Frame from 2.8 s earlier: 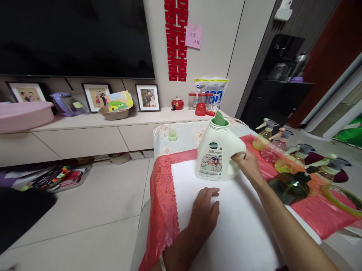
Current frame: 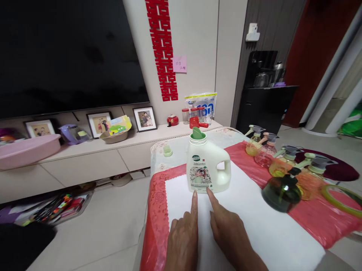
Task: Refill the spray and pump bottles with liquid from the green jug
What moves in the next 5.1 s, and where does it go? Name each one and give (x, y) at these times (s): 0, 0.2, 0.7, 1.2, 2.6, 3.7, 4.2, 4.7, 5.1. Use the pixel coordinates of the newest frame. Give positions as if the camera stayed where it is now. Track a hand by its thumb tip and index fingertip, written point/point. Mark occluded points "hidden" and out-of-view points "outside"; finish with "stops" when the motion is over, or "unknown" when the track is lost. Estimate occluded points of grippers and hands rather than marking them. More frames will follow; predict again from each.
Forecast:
dark green round bottle: (281, 194) (281, 194) (281, 191) (279, 189) (218, 231) (221, 225) (224, 222) (222, 223) (242, 206)
black pump head with tube: (291, 178) (291, 178) (288, 175) (284, 174) (207, 207) (211, 203) (215, 199) (214, 199) (166, 172)
left hand: (187, 225)/(193, 200) (187, 223)/(196, 207) (198, 225)/(204, 210) (200, 226)/(205, 211) (218, 218)/(214, 190) (216, 213)/(213, 192) (229, 209)/(226, 200) (221, 208)/(216, 194) (169, 171)/(162, 171)
right hand: (218, 211)/(210, 188) (253, 196)/(256, 188) (276, 190)/(302, 182) (266, 192)/(297, 180) outside/(211, 193) (220, 252)/(212, 192) (221, 247)/(214, 189) (218, 226)/(213, 191) (242, 226)/(246, 181)

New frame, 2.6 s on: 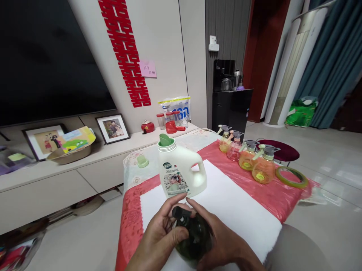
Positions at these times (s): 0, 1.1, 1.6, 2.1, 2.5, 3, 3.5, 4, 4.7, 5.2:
dark green round bottle: (194, 239) (195, 232) (198, 228) (198, 229) (217, 205) (201, 141) (186, 134) (182, 132) (179, 129) (178, 129)
black pump head with tube: (182, 216) (182, 213) (186, 207) (181, 208) (127, 191) (154, 200) (157, 200) stops
left hand: (189, 226)/(188, 196) (187, 221)/(186, 198) (199, 214)/(198, 205) (189, 216)/(186, 202) (131, 189)/(127, 188) (160, 197)/(155, 197) (162, 197)/(158, 196) stops
right hand: outside/(188, 199) (196, 261)/(188, 197) (197, 256)/(190, 194) (193, 233)/(190, 196) (218, 224)/(220, 179) (201, 153)/(198, 122) (196, 142)/(178, 119) (194, 138)/(171, 120) (193, 129)/(168, 122) (192, 129)/(167, 122)

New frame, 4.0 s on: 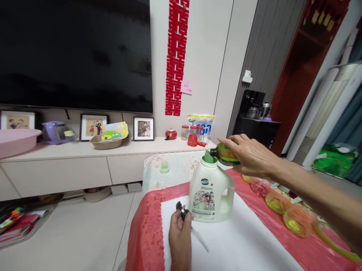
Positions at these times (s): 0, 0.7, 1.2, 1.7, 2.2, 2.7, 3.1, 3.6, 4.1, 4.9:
dark green round bottle: (227, 154) (225, 151) (225, 150) (224, 150) (223, 150) (222, 149) (221, 149) (220, 148) (218, 146) (217, 141)
right hand: (237, 162)/(218, 140) (240, 154)/(216, 142) (239, 154)/(215, 141) (237, 153)/(214, 143) (236, 152)/(212, 143) (235, 152)/(211, 143) (234, 150)/(211, 144) (234, 149)/(209, 144) (232, 148)/(208, 144) (222, 146)/(205, 144)

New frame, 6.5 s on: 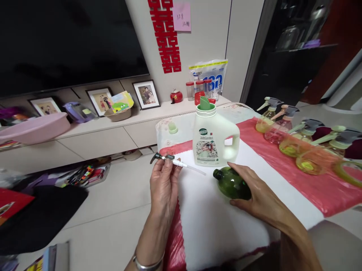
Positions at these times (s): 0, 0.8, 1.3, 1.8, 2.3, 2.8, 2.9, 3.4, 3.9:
dark green round bottle: (234, 184) (224, 187) (222, 188) (222, 188) (223, 188) (222, 188) (221, 189) stops
black pump head with tube: (168, 158) (189, 167) (200, 173) (202, 172) (203, 171) (202, 171) (201, 173) (199, 174) (198, 173)
left hand: (172, 158)/(167, 158) (192, 167)/(183, 159) (205, 177)/(200, 166) (205, 176)/(201, 166) (206, 177)/(201, 165) (205, 178)/(201, 164) (207, 179)/(200, 167) (206, 179)/(192, 161) (205, 179)/(190, 161)
right hand: (233, 197)/(229, 164) (223, 202)/(218, 166) (216, 204)/(215, 167) (216, 206)/(214, 167) (216, 207)/(214, 167) (216, 209)/(213, 167) (216, 210)/(213, 167) stops

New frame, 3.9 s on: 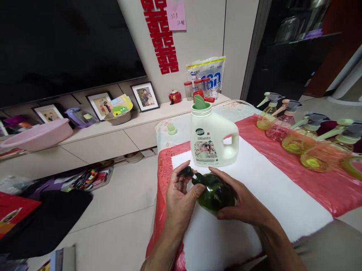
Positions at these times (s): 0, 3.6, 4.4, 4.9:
dark green round bottle: (216, 193) (185, 125) stops
black pump head with tube: (193, 176) (182, 112) stops
yellow translucent spray bottle: (321, 157) hidden hidden (241, 92)
grey trigger spray head with tube: (350, 130) (218, 176) (150, 156) (181, 165)
left hand: (203, 182)/(188, 163) (231, 210)/(222, 182) (156, 158)/(157, 150) (185, 168)/(185, 163)

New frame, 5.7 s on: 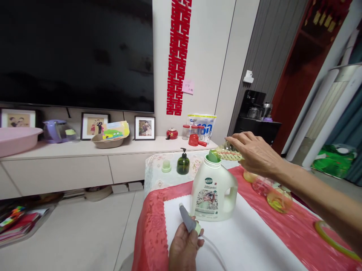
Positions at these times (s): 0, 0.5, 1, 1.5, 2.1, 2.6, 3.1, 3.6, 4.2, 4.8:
yellow translucent spray bottle: (232, 151) (231, 148) (231, 145) (230, 142) (229, 139) (232, 144) (260, 241) outside outside outside
grey trigger spray head with tube: (188, 219) (188, 219) (189, 220) (189, 220) (189, 220) (188, 220) (167, 211) (175, 216) (196, 229) (197, 230)
left hand: (198, 226)/(193, 219) (198, 226)/(192, 220) (196, 226)/(193, 220) (197, 226)/(193, 220) (198, 226)/(193, 220) (198, 227)/(192, 220) (174, 215)/(171, 210) (185, 223)/(178, 214) (206, 242)/(202, 227) (205, 244)/(204, 228)
right hand: (245, 155)/(227, 140) (242, 149)/(224, 139) (242, 144)/(222, 137) (239, 141)/(220, 135) (229, 139)/(218, 135) (242, 143)/(224, 136) (258, 256)/(254, 215) outside/(243, 243) outside/(227, 242) outside/(227, 246)

